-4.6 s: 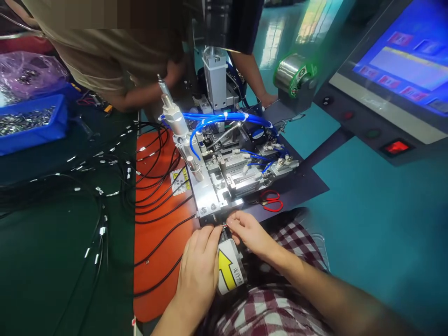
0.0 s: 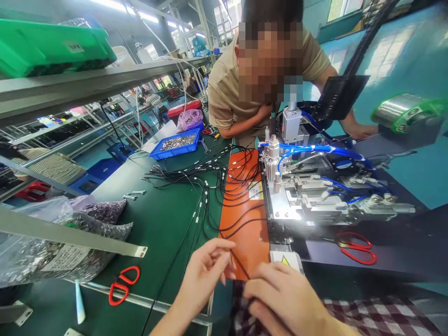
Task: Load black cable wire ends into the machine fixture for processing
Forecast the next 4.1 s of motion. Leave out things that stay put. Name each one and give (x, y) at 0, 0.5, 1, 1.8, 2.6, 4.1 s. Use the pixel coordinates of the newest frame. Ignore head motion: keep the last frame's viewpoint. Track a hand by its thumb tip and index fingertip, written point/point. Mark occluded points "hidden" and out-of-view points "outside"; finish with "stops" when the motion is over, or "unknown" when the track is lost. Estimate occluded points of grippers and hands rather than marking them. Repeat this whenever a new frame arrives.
black cable with stripped ends: (238, 263) (265, 271) (296, 281) (307, 258) (301, 253) (301, 253)
left hand: (228, 249)/(229, 242) (166, 248)/(175, 235) (299, 285)/(301, 265) (315, 252)/(309, 252) (301, 248)/(301, 256) (304, 248)/(298, 254)

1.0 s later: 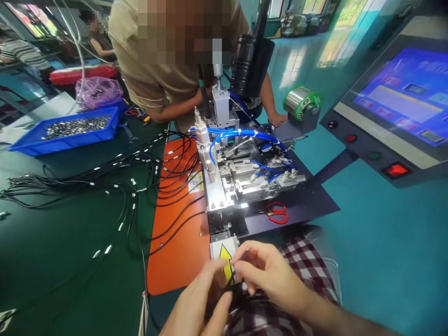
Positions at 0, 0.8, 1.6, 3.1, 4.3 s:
black cable with stripped ends: (227, 283) (238, 252) (234, 248) (235, 246) (228, 226)
left hand: (231, 286)/(234, 260) (243, 245)/(240, 244) (234, 243)/(235, 250) (236, 241)/(232, 248) (218, 242)/(228, 224)
right hand: (235, 264)/(236, 266) (241, 247)/(247, 257) (237, 244)/(241, 251) (239, 237)/(245, 247) (233, 220)/(237, 228)

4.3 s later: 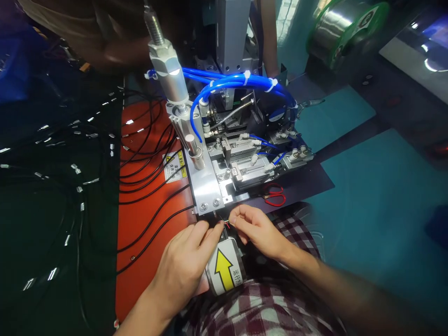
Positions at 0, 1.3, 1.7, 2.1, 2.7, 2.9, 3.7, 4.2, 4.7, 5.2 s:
black cable with stripped ends: (221, 226) (222, 225) (222, 224) (222, 225) (223, 224) (222, 224) (222, 225) (222, 224) (217, 232) (226, 248)
left hand: (210, 250)/(221, 224) (209, 246)/(221, 222) (206, 250)/(221, 223) (205, 250)/(221, 223) (205, 249)/(222, 223) (203, 248)/(222, 222) (209, 246)/(223, 223) (210, 245)/(223, 224) (215, 247)/(219, 228) (227, 241)/(227, 253)
right hand: (228, 217)/(233, 226) (230, 217)/(233, 226) (230, 217)/(232, 225) (230, 217)/(232, 225) (229, 216)/(231, 225) (230, 217)/(232, 226) (231, 219)/(232, 227) (230, 215)/(231, 223) (233, 226)/(235, 235) (232, 244)/(236, 253)

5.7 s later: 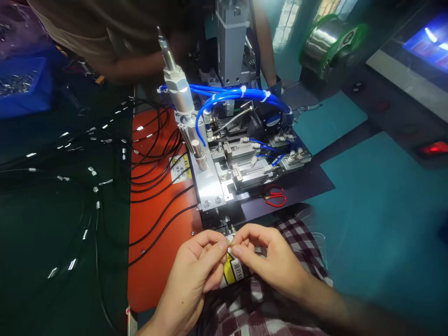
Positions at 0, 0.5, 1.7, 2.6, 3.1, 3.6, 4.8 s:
black cable with stripped ends: (228, 245) (228, 246) (231, 247) (232, 252) (224, 239) (223, 222) (222, 223)
left hand: (230, 237)/(229, 250) (229, 237)/(228, 252) (232, 242)/(232, 249) (236, 244)/(234, 259) (222, 243)/(225, 239) (211, 233)/(223, 222) (212, 234)/(223, 223)
right hand: (230, 248)/(232, 254) (231, 244)/(235, 251) (235, 243)/(240, 254) (237, 247)/(236, 252) (237, 227)/(243, 235) (229, 214)/(235, 222) (228, 214)/(233, 221)

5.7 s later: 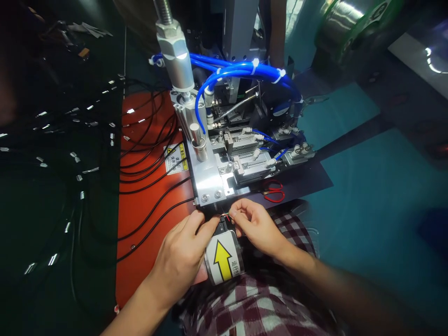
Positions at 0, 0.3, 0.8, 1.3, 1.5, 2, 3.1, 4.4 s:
black cable with stripped ends: (219, 218) (220, 218) (219, 218) (220, 218) (219, 218) (218, 216) (220, 216) (160, 272)

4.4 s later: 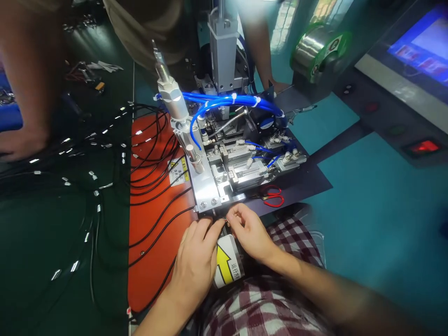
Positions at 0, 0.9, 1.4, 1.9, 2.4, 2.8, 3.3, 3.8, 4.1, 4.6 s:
black cable with stripped ends: (168, 275) (143, 258) (150, 246) (158, 239) stops
black cable with stripped ends: hidden hidden hidden hidden outside (171, 318) (220, 281) (226, 260) stops
left hand: (211, 237)/(224, 221) (189, 256)/(193, 231) (186, 257)/(191, 230) (153, 270)/(158, 241) outside/(91, 314) (146, 331)/(157, 299) (226, 289)/(229, 277) (233, 264)/(232, 239) (230, 263)/(230, 244) (231, 258)/(229, 257)
right hand: (225, 215)/(230, 220) (222, 217)/(229, 225) (273, 218)/(267, 222) unknown

